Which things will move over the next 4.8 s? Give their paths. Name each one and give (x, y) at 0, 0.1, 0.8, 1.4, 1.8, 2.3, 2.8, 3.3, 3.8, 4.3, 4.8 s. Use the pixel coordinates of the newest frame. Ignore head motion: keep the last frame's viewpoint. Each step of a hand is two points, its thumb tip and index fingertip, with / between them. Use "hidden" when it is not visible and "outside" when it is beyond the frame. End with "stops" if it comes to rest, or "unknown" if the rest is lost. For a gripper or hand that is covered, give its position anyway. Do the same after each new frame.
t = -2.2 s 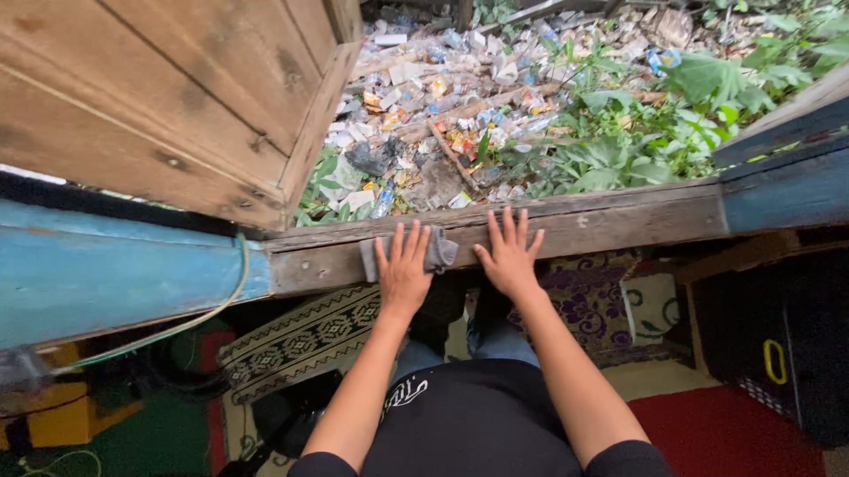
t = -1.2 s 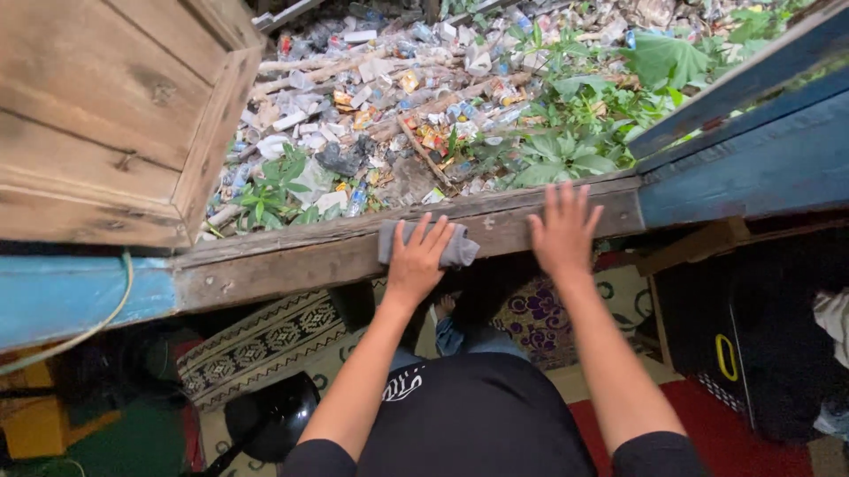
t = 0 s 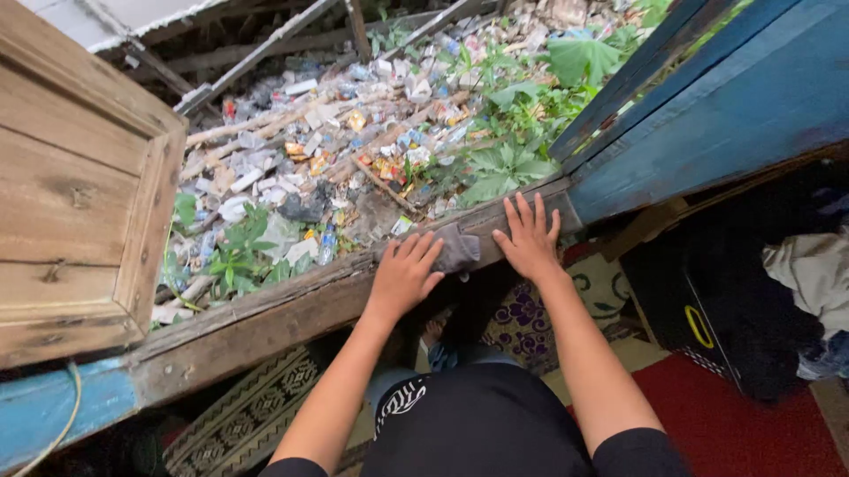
folded grey cloth: (431, 252) (436, 251) (416, 268) (422, 273) (402, 281) (370, 288) (391, 280) (311, 308) (275, 321) (237, 328) (206, 334)
left hand: (440, 277)/(442, 241) (453, 275)/(449, 242) (442, 285)/(447, 251) (442, 294)/(457, 261) (428, 287)/(434, 257) (396, 299)/(399, 265) (415, 295)/(415, 258) (326, 319)/(330, 285) (290, 327)/(290, 295) (284, 325)/(250, 302) (249, 332)/(221, 314)
right hand: (495, 234)/(506, 202) (496, 235)/(506, 203) (495, 236)/(507, 206) (495, 237)/(505, 209) (492, 235)/(505, 209) (491, 235)/(503, 210) (470, 239)/(485, 209) (388, 275)/(380, 244) (347, 273)/(332, 249) (314, 294)/(304, 268) (308, 298)/(296, 275)

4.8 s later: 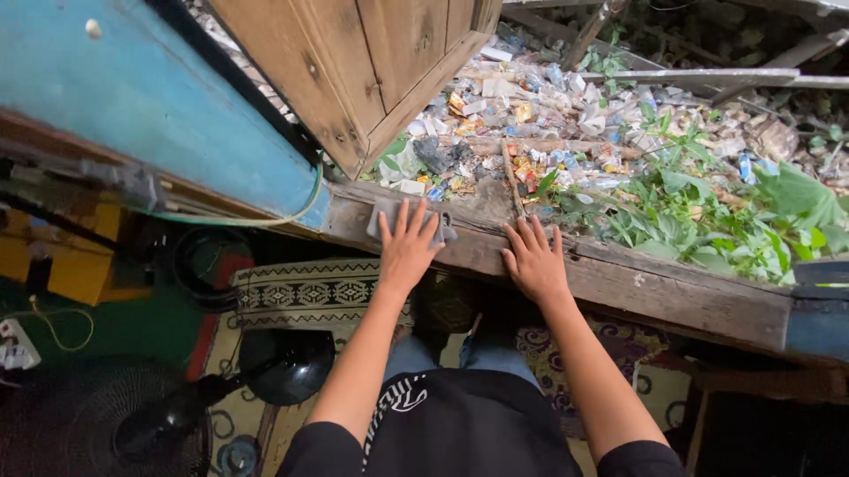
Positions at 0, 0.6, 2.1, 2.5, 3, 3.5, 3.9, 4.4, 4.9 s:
folded grey cloth: (411, 223) (406, 223) (420, 231) (407, 232) (446, 252) (441, 244) (401, 233) (408, 235) (400, 238)
left hand: (443, 245)/(437, 216) (435, 248)/(440, 222) (451, 262)/(459, 235) (417, 264)/(441, 230) (453, 282)/(481, 249) (457, 273)/(475, 239) (429, 264)/(432, 224) (422, 266)/(441, 227) (412, 270)/(433, 232)

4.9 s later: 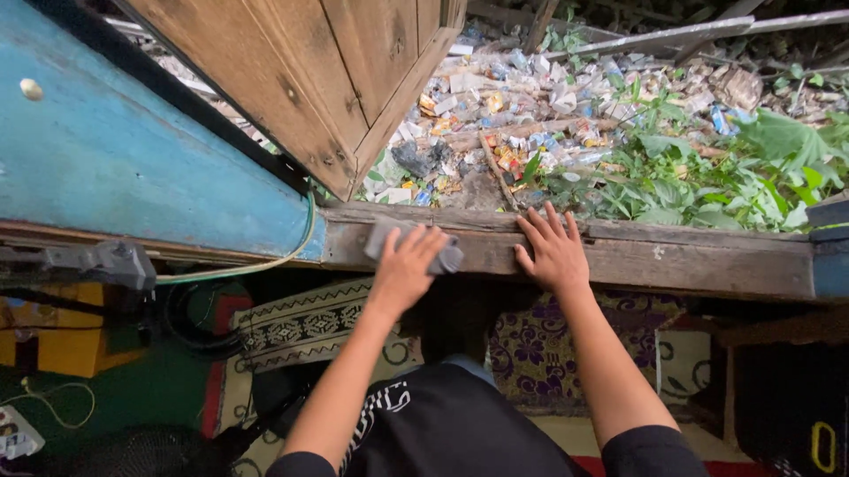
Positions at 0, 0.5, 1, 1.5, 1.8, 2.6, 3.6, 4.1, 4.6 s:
folded grey cloth: (413, 248) (438, 244) (441, 244) (426, 243) (436, 253) (424, 248) (470, 248) (430, 240) (415, 242)
left hand: (430, 277)/(445, 235) (459, 270)/(472, 231) (468, 273)/(474, 231) (453, 261)/(457, 215) (477, 278)/(472, 235) (452, 275)/(453, 239) (488, 281)/(491, 245) (457, 260)/(446, 230) (446, 263)/(438, 224)

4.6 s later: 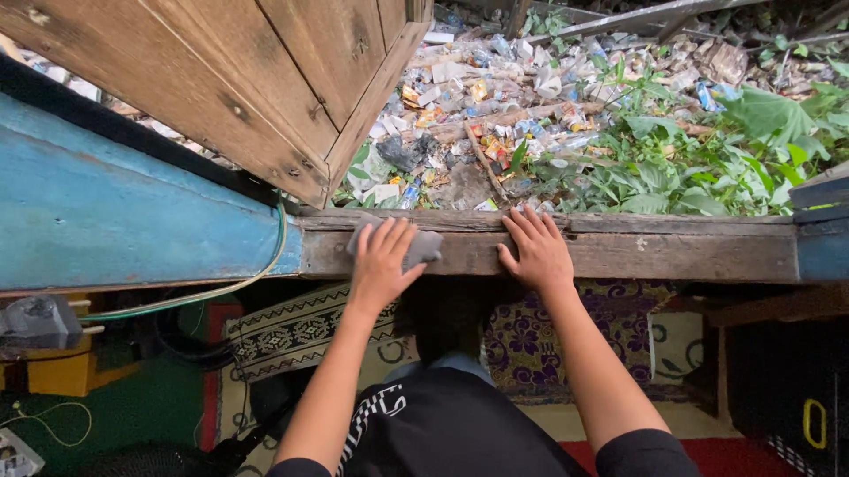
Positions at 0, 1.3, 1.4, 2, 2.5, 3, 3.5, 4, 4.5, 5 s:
folded grey cloth: (394, 245) (476, 242) (496, 242) (587, 232) (599, 239) (606, 235) (617, 233) (600, 235) (599, 239) (616, 239)
left hand: (427, 265)/(416, 225) (508, 263)/(497, 231) (526, 264)/(515, 231) (609, 258)/(612, 219) (614, 276)/(627, 234) (626, 272)/(636, 229) (648, 263)/(647, 228) (619, 267)/(634, 231) (620, 273)/(627, 233) (639, 278)/(648, 237)
right hand: (498, 245)/(504, 215) (543, 251)/(548, 218) (577, 252)/(585, 219) (664, 238)/(681, 210) (668, 238)/(681, 211) (667, 240)/(674, 214) (663, 242)/(671, 216) (664, 244)/(671, 218) (671, 240)/(680, 216) (672, 240)/(681, 217)

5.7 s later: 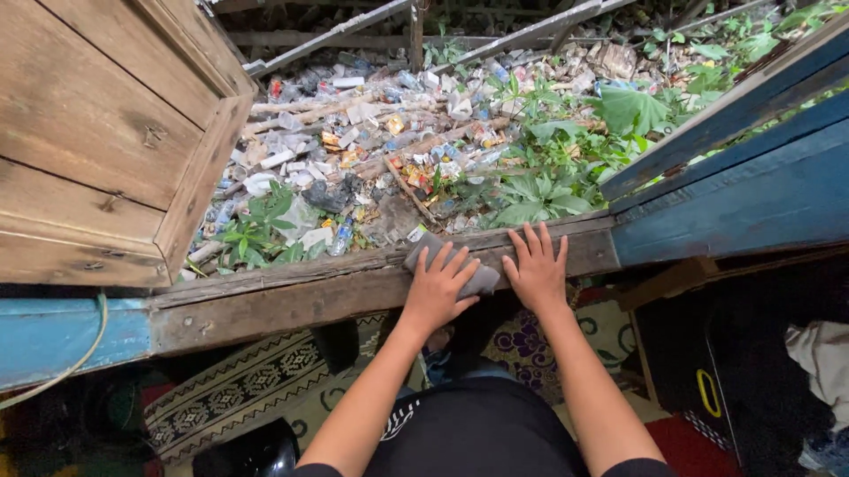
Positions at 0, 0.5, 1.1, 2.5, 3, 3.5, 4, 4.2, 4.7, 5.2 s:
folded grey cloth: (451, 265) (436, 265) (428, 261) (330, 290) (285, 291) (274, 292) (232, 297) (263, 295) (238, 303) (225, 302)
left hand: (476, 301)/(477, 259) (465, 291)/(462, 256) (457, 287)/(455, 253) (365, 309)/(350, 273) (317, 306)/(299, 278) (304, 308)/(289, 281) (263, 307)/(242, 284) (291, 310)/(271, 282) (269, 312)/(248, 288) (260, 314)/(238, 291)
right hand: (504, 257)/(511, 234) (502, 258)/(510, 234) (503, 257)/(510, 233) (386, 282)/(376, 256) (345, 273)/(346, 248) (339, 273)/(340, 247) stops

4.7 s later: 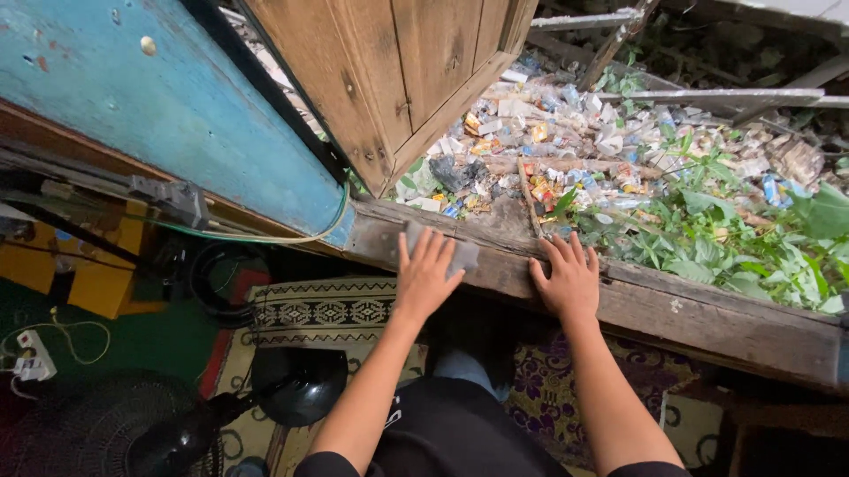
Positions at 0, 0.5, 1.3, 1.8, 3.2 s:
folded grey cloth: (438, 250) (427, 245) (467, 253) (459, 252) (477, 255)
left hand: (462, 271)/(453, 241) (452, 270)/(443, 240) (494, 280)/(487, 248) (480, 278)/(474, 246) (496, 284)/(491, 249)

